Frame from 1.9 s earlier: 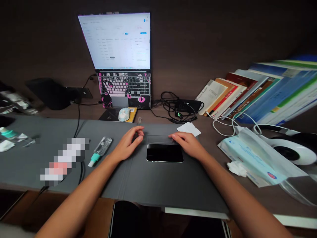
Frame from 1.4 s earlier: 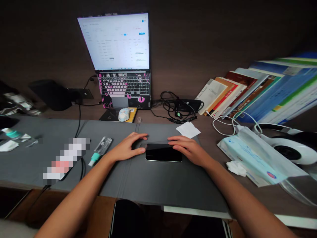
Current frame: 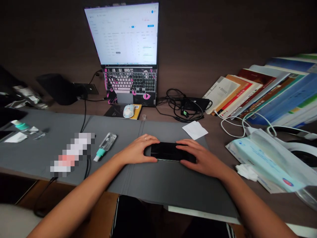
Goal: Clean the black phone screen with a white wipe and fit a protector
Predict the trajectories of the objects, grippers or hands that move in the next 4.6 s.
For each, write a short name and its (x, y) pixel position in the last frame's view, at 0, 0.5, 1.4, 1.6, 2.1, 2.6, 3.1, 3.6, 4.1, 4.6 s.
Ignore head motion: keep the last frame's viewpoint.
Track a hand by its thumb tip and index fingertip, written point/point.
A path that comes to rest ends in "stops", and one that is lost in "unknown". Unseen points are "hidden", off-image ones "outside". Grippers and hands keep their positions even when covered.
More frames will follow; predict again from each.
left hand: (158, 161)/(162, 144) (157, 160)/(161, 145) (158, 160)/(161, 145) (158, 160)/(161, 145) (158, 160)/(161, 145) (158, 160)/(162, 144) (154, 155)/(158, 143) (155, 158)/(157, 147) (156, 157)/(157, 149) (164, 162)/(169, 152)
right hand: (181, 160)/(174, 148) (181, 160)/(174, 148) (181, 160)/(174, 148) (181, 161)/(174, 148) (181, 160)/(174, 148) (180, 161)/(174, 148) (190, 146)/(186, 151) (186, 153)/(176, 153) (187, 139)/(186, 131) (192, 135)/(188, 135)

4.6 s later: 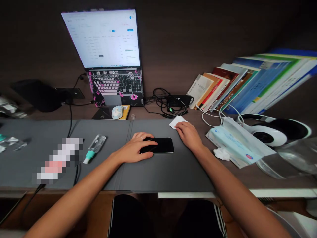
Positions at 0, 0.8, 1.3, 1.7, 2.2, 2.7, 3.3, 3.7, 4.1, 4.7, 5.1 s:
clear screen protector: (157, 145) (150, 146) (140, 149) (138, 149) (141, 151) (148, 148) (158, 147) stops
white wipe: (178, 123) (158, 139) (150, 147) (146, 140) (152, 141) (174, 141) (188, 130) (184, 142) (180, 146) stops
left hand: (153, 154)/(157, 145) (139, 135)/(142, 135) (138, 134)/(141, 135) (137, 131)/(139, 134) (139, 153)/(141, 138) (138, 155)/(141, 141) (154, 153)/(155, 138) (153, 153)/(154, 138) (153, 153)/(154, 137) (144, 153)/(146, 138) (144, 153)/(146, 138)
right hand: (177, 128)/(174, 128) (154, 161)/(151, 145) (145, 165)/(144, 155) (136, 170)/(139, 143) (146, 161)/(144, 142) (179, 149)/(170, 146) (196, 128)/(192, 126) (179, 130)/(175, 133) (171, 153)/(168, 136) (170, 150)/(168, 136) (170, 150)/(167, 136)

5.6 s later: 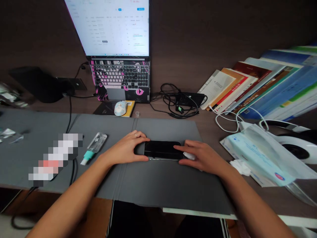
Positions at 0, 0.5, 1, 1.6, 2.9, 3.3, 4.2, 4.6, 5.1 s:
white wipe: (190, 156) (190, 157) (189, 157) (193, 156) (174, 150) (183, 135) (155, 148) (163, 147) (155, 150)
left hand: (149, 158)/(151, 141) (148, 158)/(151, 141) (148, 158)/(151, 142) (148, 158)/(151, 141) (148, 158)/(151, 141) (148, 159)/(151, 142) (147, 159)/(151, 142) (149, 151)/(150, 141) (156, 138)/(152, 142)
right hand: (179, 161)/(173, 147) (180, 160)/(173, 149) (179, 160)/(172, 149) (181, 153)/(179, 145) (169, 144)/(158, 140) (187, 137)/(185, 138) (153, 147)/(154, 150) (162, 150)/(161, 151) (156, 165)/(152, 154)

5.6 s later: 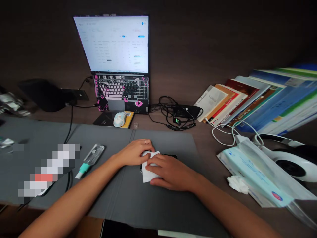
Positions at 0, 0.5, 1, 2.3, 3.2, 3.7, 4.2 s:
white wipe: (151, 166) (150, 162) (150, 167) (145, 165) stops
left hand: (149, 153)/(154, 154) (147, 151)/(152, 151) (147, 149)/(150, 154) (147, 146)/(149, 149) (147, 146)/(149, 148) (148, 147)/(149, 149) (147, 148)/(148, 151)
right hand: (150, 184)/(146, 171) (148, 187)/(145, 165) (147, 188)/(145, 168) (144, 191)/(141, 166) (142, 190)/(141, 167) (143, 193)/(140, 169) (146, 187)/(144, 167)

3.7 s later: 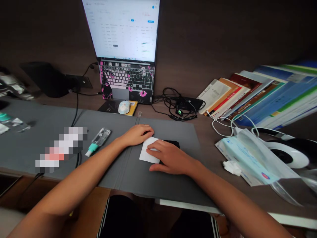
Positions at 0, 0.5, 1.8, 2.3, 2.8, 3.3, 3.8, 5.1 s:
white wipe: (150, 150) (151, 148) (155, 146) (161, 150) (168, 153) (166, 151) (169, 151) (171, 149)
right hand: (149, 170)/(146, 151) (152, 166)/(149, 150) (153, 163)/(149, 151) (158, 152)/(159, 153) (160, 150)/(164, 152) (164, 148)/(163, 149) (166, 146)/(166, 149) (169, 143)/(170, 147)

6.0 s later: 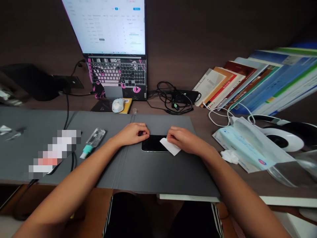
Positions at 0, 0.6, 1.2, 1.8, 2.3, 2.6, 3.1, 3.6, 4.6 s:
white wipe: (170, 145) (163, 142) (148, 142) (149, 142) (152, 147) (149, 147) (160, 146) (173, 141) (150, 135)
left hand: (148, 135)/(148, 136) (148, 132)/(147, 136) (148, 128)/(149, 133) (148, 128)/(152, 130) (148, 128)/(152, 129) (148, 128)/(152, 128) (148, 128)/(152, 128) (147, 129)/(151, 129) (143, 125)/(149, 125)
right hand: (167, 137)/(169, 141) (161, 140)/(159, 142) (148, 157)/(144, 144) (148, 158)/(145, 145) (149, 157)/(150, 152) (148, 158)/(146, 149) (154, 147)/(160, 150) (166, 138)/(171, 143) (148, 158)/(143, 141)

